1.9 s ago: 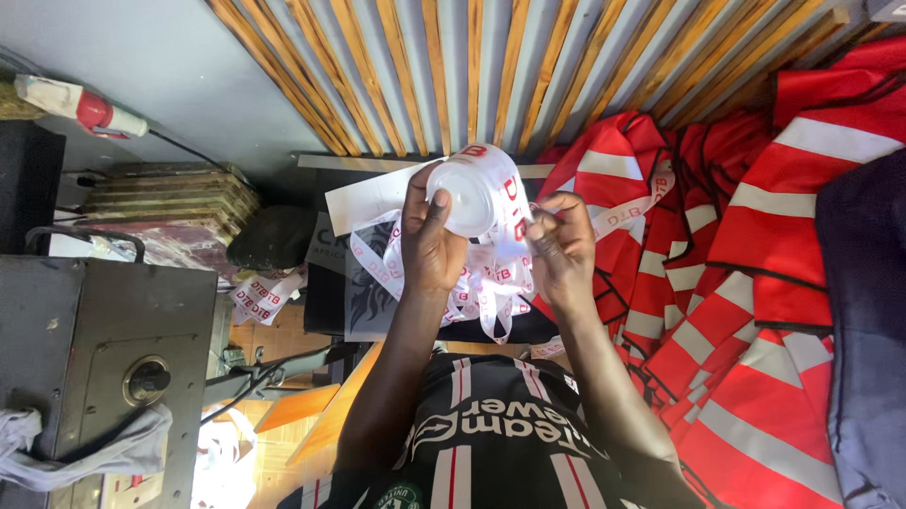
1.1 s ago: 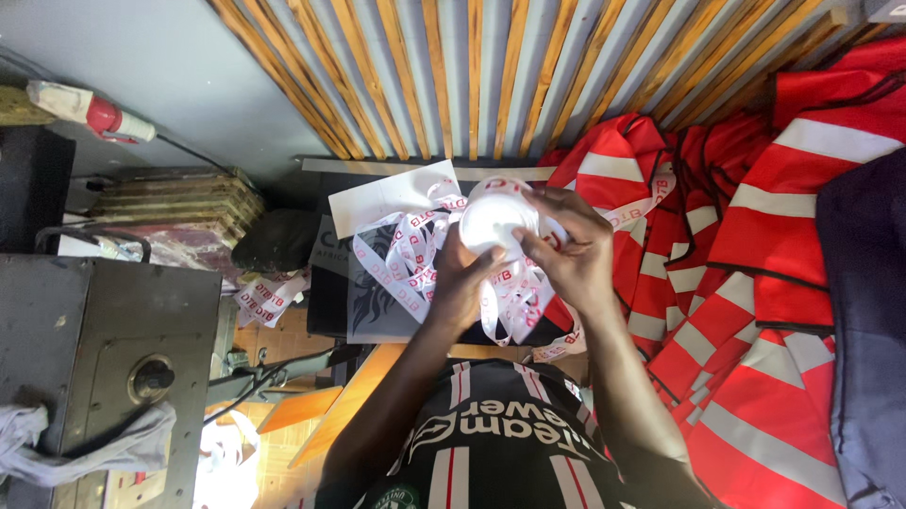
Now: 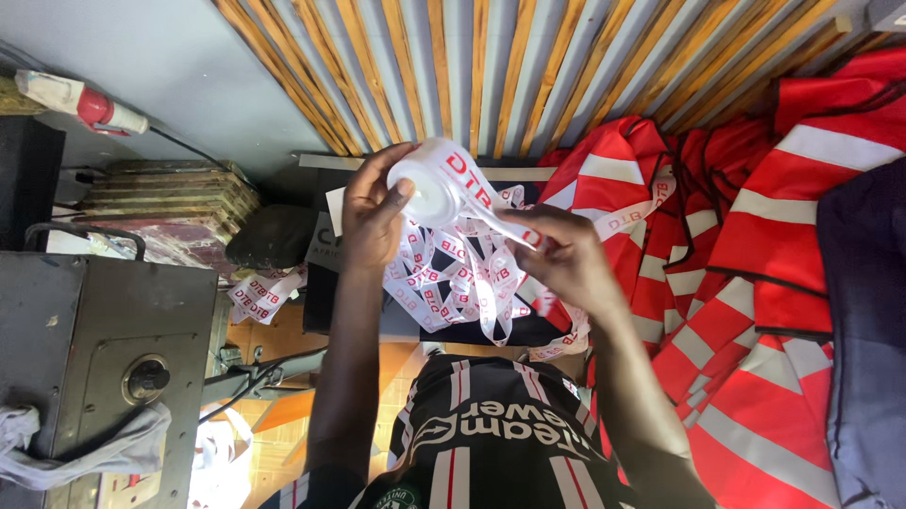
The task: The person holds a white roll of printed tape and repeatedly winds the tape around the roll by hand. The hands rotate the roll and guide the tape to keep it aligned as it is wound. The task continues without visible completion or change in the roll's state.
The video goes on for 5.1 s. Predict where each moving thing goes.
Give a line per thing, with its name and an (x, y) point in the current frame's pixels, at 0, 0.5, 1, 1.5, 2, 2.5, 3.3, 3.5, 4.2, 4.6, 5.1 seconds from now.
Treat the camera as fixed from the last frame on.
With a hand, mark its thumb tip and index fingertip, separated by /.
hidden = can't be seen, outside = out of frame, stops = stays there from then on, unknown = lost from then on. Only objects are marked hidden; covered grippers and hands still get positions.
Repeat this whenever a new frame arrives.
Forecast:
white roll of tape with red DTB print: (435, 184) (479, 212) (331, 153) (455, 224) (430, 214) (463, 213) (454, 192) (462, 191) (472, 193) (478, 192) (480, 206)
left hand: (410, 184)/(404, 146) (479, 229)/(442, 174) (320, 148)/(297, 126) (461, 245)/(468, 212) (429, 227)/(423, 184) (436, 211)/(430, 191) (428, 191)/(421, 160) (436, 193)/(430, 172) (459, 196)/(453, 159) (445, 178)/(450, 163) (469, 212)/(474, 174)
right hand: (509, 252)/(496, 221) (495, 238)/(500, 198) (571, 253)/(566, 213) (492, 245)/(488, 184) (501, 232)/(484, 216) (474, 238)/(481, 197) (493, 244)/(499, 206) (472, 237)/(491, 195) (507, 245)/(511, 218) (484, 239)/(508, 200) (518, 248)/(522, 217)

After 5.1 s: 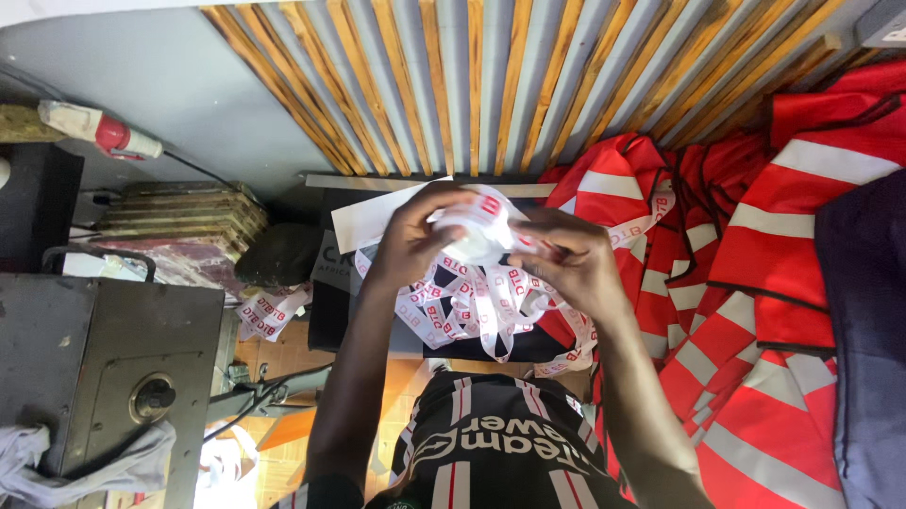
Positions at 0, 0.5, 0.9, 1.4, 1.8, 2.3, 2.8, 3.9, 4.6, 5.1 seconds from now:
white roll of tape with red DTB print: (474, 226) (488, 221) (492, 237) (465, 205) (437, 191) (481, 209) (492, 205) (481, 220) (482, 234) (486, 243)
left hand: (464, 232)/(469, 195) (463, 231)/(454, 208) (488, 220)/(483, 190) (436, 191)/(437, 169) (404, 183)/(402, 161) (448, 207)/(449, 194) (474, 218)/(450, 183) (471, 224)/(447, 199) (473, 237)/(447, 214) (493, 262)/(508, 234)
right hand: (512, 266)/(515, 236) (504, 247)/(515, 219) (513, 244)/(507, 215) (499, 262)/(502, 232) (527, 249)/(516, 242) (483, 251)/(491, 243) (515, 237)/(530, 215) (495, 246)/(514, 213) (504, 265)/(518, 239) (507, 265)/(508, 235)

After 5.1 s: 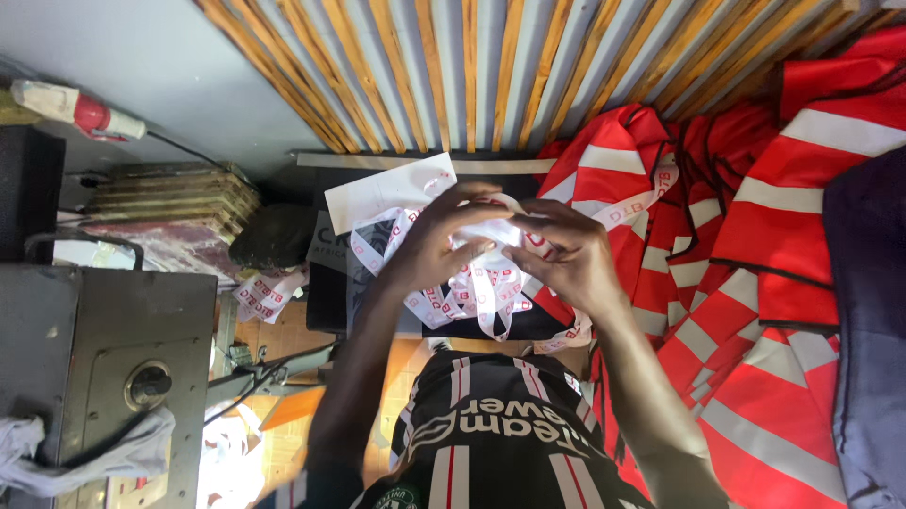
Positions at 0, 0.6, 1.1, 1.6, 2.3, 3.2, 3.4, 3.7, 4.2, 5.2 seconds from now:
white roll of tape with red DTB print: (483, 226) (468, 208) (472, 205) (478, 227) (503, 208) (465, 196) (481, 207) (485, 231) (476, 221) (488, 195)
left hand: (490, 246)/(506, 216) (458, 223)/(461, 185) (446, 212)/(433, 182) (479, 249)/(478, 208) (493, 238)/(464, 205) (463, 200)/(450, 177) (443, 217)/(442, 189) (463, 202)/(463, 180) (468, 214)/(465, 178) (477, 207)/(461, 160)
right hand: (505, 249)/(506, 217) (507, 252)/(503, 232) (484, 265)/(513, 217) (523, 257)/(512, 229) (524, 230)/(529, 197) (482, 246)/(498, 207) (501, 231)/(504, 202) (508, 236)/(500, 208) (508, 250)/(509, 223) (536, 223)/(534, 198)

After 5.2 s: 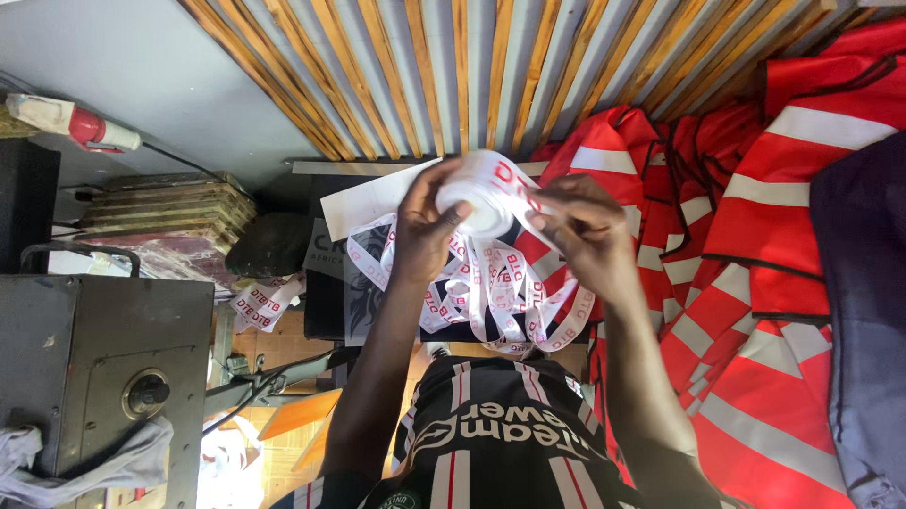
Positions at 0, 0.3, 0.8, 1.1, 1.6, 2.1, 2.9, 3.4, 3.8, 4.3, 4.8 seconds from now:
white roll of tape with red DTB print: (481, 194) (469, 183) (476, 190) (468, 208) (442, 168) (486, 176) (479, 196) (449, 171) (467, 208) (441, 192) (469, 204)
left hand: (471, 206)/(454, 160) (449, 194)/(433, 152) (463, 204)/(443, 181) (467, 235)/(469, 189) (419, 177)/(405, 136) (491, 209)/(447, 157) (483, 218)/(472, 158) (429, 180)/(410, 145) (477, 227)/(455, 177) (423, 196)/(414, 155) (447, 220)/(433, 197)
right hand: (529, 220)/(527, 195) (525, 225)/(518, 205) (492, 224)/(509, 188) (497, 240)/(497, 208) (481, 219)/(470, 199) (500, 199)/(511, 156) (497, 222)/(501, 177) (485, 222)/(485, 200) (487, 232)/(489, 201) (497, 231)/(485, 215) (495, 225)/(500, 183)

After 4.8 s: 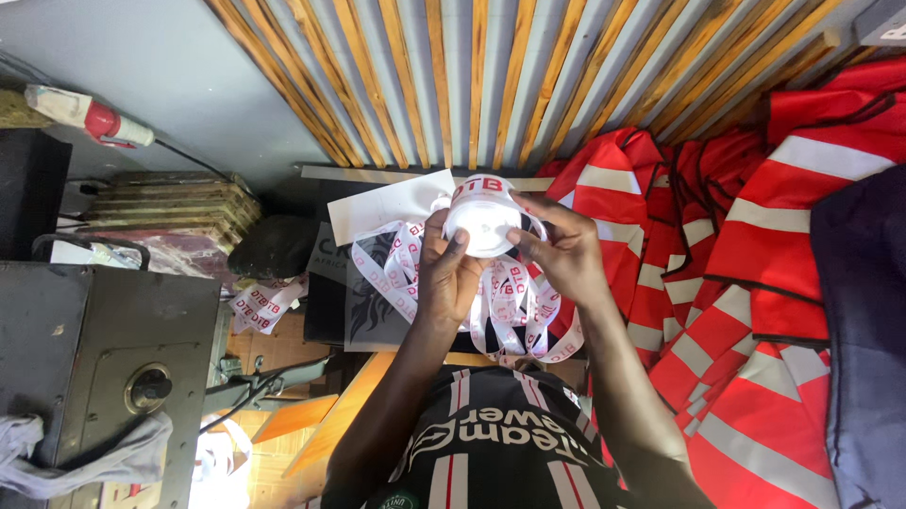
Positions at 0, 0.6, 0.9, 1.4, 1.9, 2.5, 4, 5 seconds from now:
white roll of tape with red DTB print: (483, 216) (458, 204) (475, 210) (465, 222) (467, 210) (460, 202) (477, 203) (473, 211)
left hand: (461, 231)/(446, 208) (439, 206)/(433, 164) (458, 215)/(444, 189) (462, 241)/(464, 199) (447, 214)/(435, 187) (448, 207)/(438, 173) (463, 209)/(452, 165) (448, 219)/(443, 203)
right hand: (507, 237)/(514, 198) (514, 262)/(513, 231) (484, 244)/(499, 207) (518, 240)/(511, 215) (479, 257)/(500, 209) (497, 261)/(503, 231) (513, 251)/(516, 222) (485, 252)/(510, 215)

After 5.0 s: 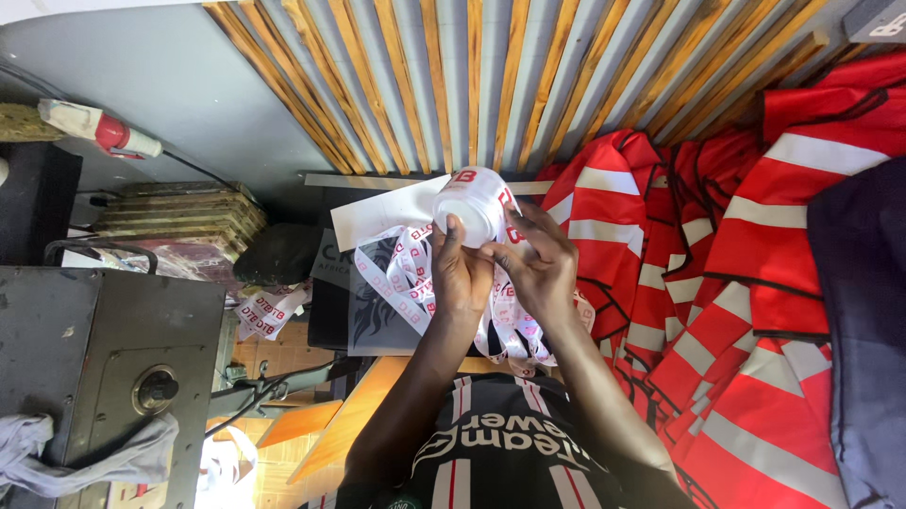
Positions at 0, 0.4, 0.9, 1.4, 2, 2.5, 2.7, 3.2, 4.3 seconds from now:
white roll of tape with red DTB print: (471, 208) (480, 226) (473, 208) (476, 225) (488, 217) (479, 204) (481, 223) (474, 210) (453, 196)
left hand: (447, 216)/(442, 201) (489, 243)/(497, 209) (450, 210)/(438, 181) (481, 242)/(491, 211) (480, 231)/(463, 185) (452, 205)/(447, 183) (463, 209)/(457, 184) (468, 207)/(461, 169) (439, 204)/(441, 161)
right hand: (483, 247)/(507, 210) (498, 248)/(501, 218) (506, 253)/(507, 227) (496, 246)/(498, 216) (499, 234)/(505, 209) (493, 234)/(507, 203) (496, 245)/(496, 218) (503, 242)/(504, 204) (533, 223)/(529, 202)

